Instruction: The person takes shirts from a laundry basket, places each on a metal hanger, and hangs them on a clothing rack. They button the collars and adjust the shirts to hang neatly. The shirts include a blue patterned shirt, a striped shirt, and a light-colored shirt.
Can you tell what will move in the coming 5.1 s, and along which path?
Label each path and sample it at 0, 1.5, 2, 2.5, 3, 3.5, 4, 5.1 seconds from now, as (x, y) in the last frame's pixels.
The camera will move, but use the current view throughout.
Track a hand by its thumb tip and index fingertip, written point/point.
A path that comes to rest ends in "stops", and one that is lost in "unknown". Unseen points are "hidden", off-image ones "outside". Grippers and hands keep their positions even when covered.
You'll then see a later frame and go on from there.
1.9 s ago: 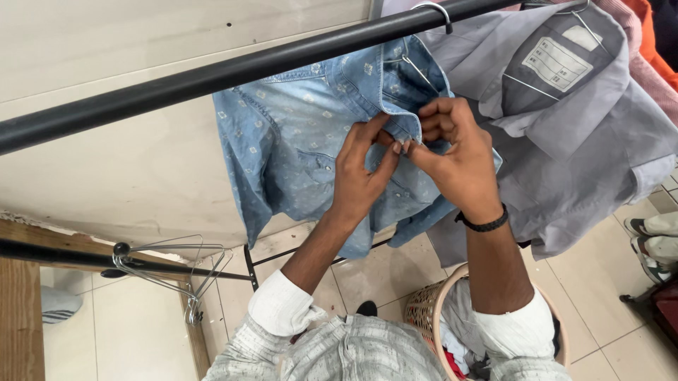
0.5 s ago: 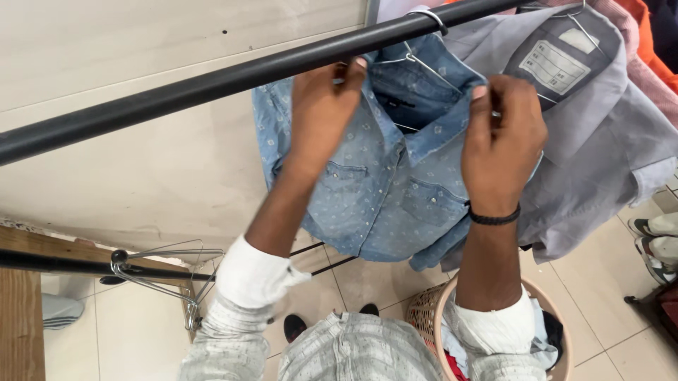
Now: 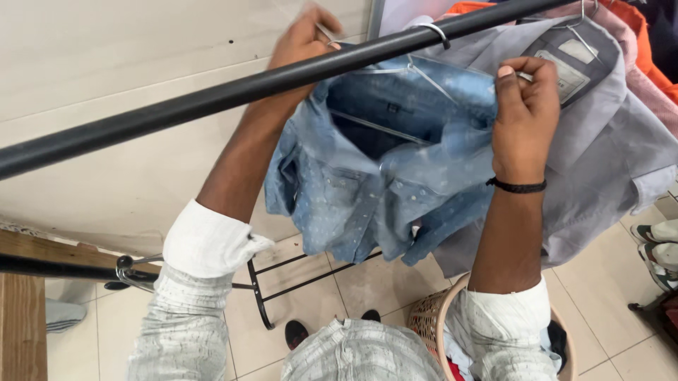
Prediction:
left hand: (328, 46)/(333, 37) (375, 88)/(376, 58) (345, 75)/(340, 69) (301, 136)/(291, 121) (480, 155)/(465, 135) (376, 167)/(373, 157) (346, 165)/(353, 159) (379, 165)/(378, 161)
right hand: (502, 66)/(504, 67) (462, 141)/(483, 115) (479, 128)/(486, 125) (464, 176)/(485, 165) (494, 148)/(491, 147) (462, 172)/(465, 180) (413, 191)/(416, 189) (393, 166)/(402, 163)

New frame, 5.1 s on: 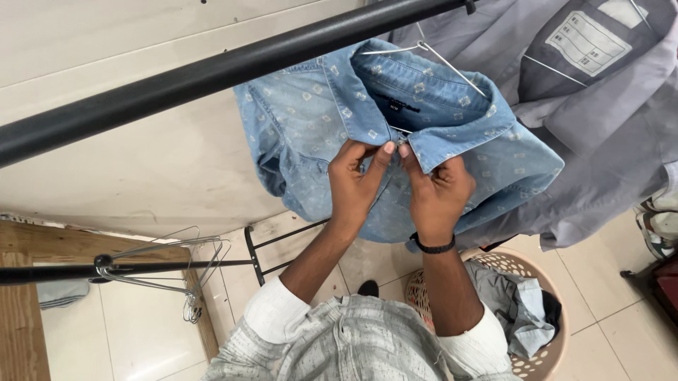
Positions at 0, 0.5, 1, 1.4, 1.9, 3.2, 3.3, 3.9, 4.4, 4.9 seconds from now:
blue patterned denim shirt: (390, 143) (392, 142) (394, 134) (387, 129) (389, 131) (387, 132) (384, 133) (374, 146) (384, 139) (475, 134)
metal wire hanger: (422, 57) (422, 57) (422, 57) (422, 57) (422, 57) (422, 57) (422, 57) (410, 41) (407, 34) (554, 24)
left hand: (390, 148)/(389, 143) (386, 147)/(395, 142) (400, 141)/(396, 131) (399, 140)/(392, 129) (395, 140)/(388, 130) (391, 146)/(386, 138) (385, 145)/(378, 141) (373, 141)/(370, 144) (384, 127)/(382, 123) (478, 120)/(473, 118)
right hand: (405, 150)/(416, 146) (401, 145)/(414, 135) (412, 141)/(412, 137) (416, 142)/(407, 137) (411, 139)/(412, 134) (406, 146)/(396, 152) (399, 155)/(394, 151) (460, 156)/(493, 137) (501, 118)/(513, 124) (615, 118)/(629, 114)

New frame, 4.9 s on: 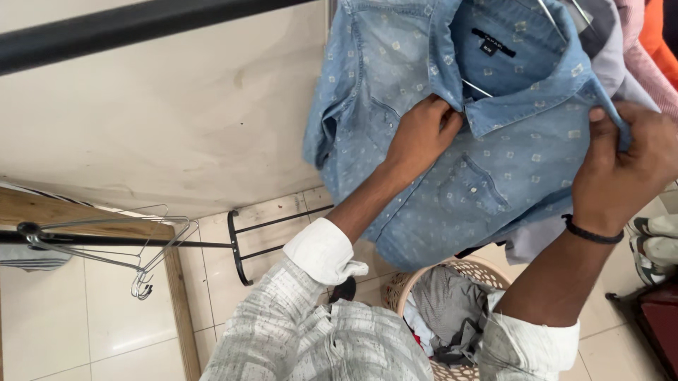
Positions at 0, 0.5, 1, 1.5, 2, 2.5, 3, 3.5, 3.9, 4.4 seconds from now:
blue patterned denim shirt: (466, 132) (439, 117) stops
metal wire hanger: (540, 16) (440, 68) stops
metal wire hanger: hidden hidden hidden hidden hidden (79, 241) (81, 236) (186, 198) (237, 181) (334, 195)
left hand: (458, 115)/(454, 112) (394, 139)/(391, 137) (205, 165)/(209, 162) (3, 267)/(20, 263) (9, 249)/(24, 248) (41, 241)/(42, 235) (103, 238)/(105, 228) (111, 260)/(85, 242) (196, 242)/(179, 216) (338, 264)/(354, 260)
right hand: (594, 127)/(608, 124) (395, 143)/(414, 128) (220, 181)/(213, 154) (91, 257)/(77, 204) (85, 247)/(73, 202) (67, 251)/(58, 203) (62, 247)/(49, 197) (159, 171)/(181, 142) (240, 145)/(259, 134) (324, 178)/(339, 151)

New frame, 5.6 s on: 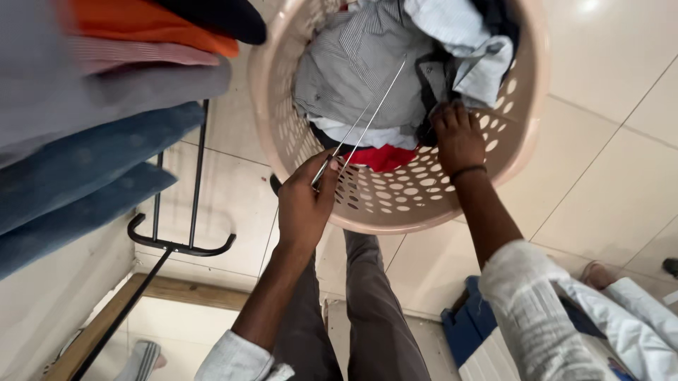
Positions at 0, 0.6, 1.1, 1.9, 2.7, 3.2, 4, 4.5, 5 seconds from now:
metal wire hanger: (358, 132) (361, 118) (220, 228) outside outside outside outside outside outside
gray striped shirt: (366, 79) (392, 91) (296, 257) outside outside outside outside outside outside
left hand: (333, 166)/(332, 152) (342, 186)/(333, 157) (223, 275)/(199, 242) outside outside outside outside outside outside
right hand: (442, 136)/(436, 115) (406, 185)/(399, 185) outside outside outside outside outside outside unknown

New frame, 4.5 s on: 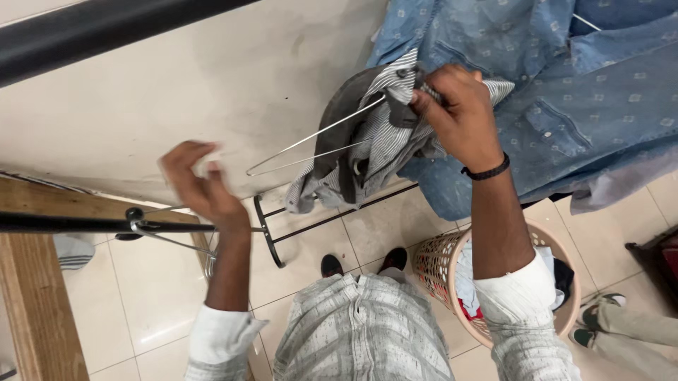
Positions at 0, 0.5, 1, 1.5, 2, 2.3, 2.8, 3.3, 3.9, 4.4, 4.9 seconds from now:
metal wire hanger: (366, 122) (373, 103) (325, 116) (354, 110) (340, 99) (309, 97) (272, 62) (293, 48) (360, 45) (357, 26) (357, 26)
gray striped shirt: (376, 132) (401, 137) (364, 139) (347, 141) (339, 148) (317, 127) (295, 128) (308, 136) (361, 129) (366, 128) (363, 123)
left hand: (214, 158)/(211, 149) (331, 145)/(331, 138) (326, 155)/(326, 143) (242, 130)/(233, 100) (335, 154)/(323, 120) (261, 140)/(235, 93) (191, 97)/(184, 79) (209, 69)/(206, 45) (263, 66)/(262, 37) (306, 124)/(277, 101) (322, 156)/(302, 143)
right hand: (411, 98)/(427, 93) (443, 76)/(446, 83) (400, 93)/(400, 99) (411, 91)/(420, 88) (364, 103)/(377, 100) (382, 93)/(394, 91) (435, 73)/(430, 71) (395, 93)/(392, 72) (471, 107)/(474, 86) (480, 115)/(520, 95) (337, 168)/(360, 159)

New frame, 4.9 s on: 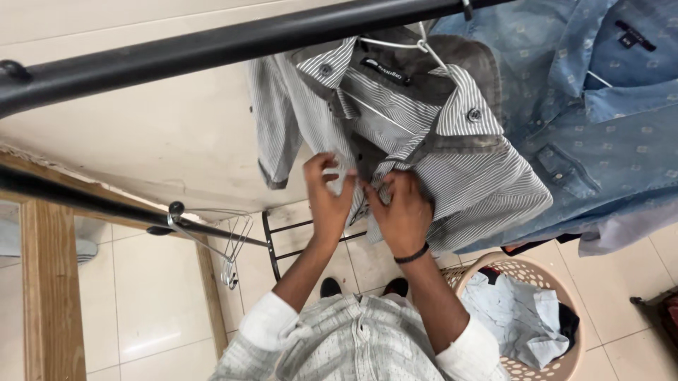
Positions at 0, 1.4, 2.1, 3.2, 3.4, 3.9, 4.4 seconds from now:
gray striped shirt: (392, 148) (406, 162) (406, 159) (409, 153) (405, 152) (401, 156) (412, 158)
left hand: (351, 175)/(333, 161) (382, 195)/(371, 199) (377, 182)/(363, 188) (385, 180)/(376, 186) (383, 187)/(378, 191) (381, 192)/(379, 192) (383, 197)/(384, 193)
right hand: (365, 188)/(388, 181) (395, 193)/(393, 188) (386, 188)/(395, 188) (397, 186)/(393, 181) (399, 193)/(395, 184) (395, 193)/(405, 188) (402, 207)/(399, 198)

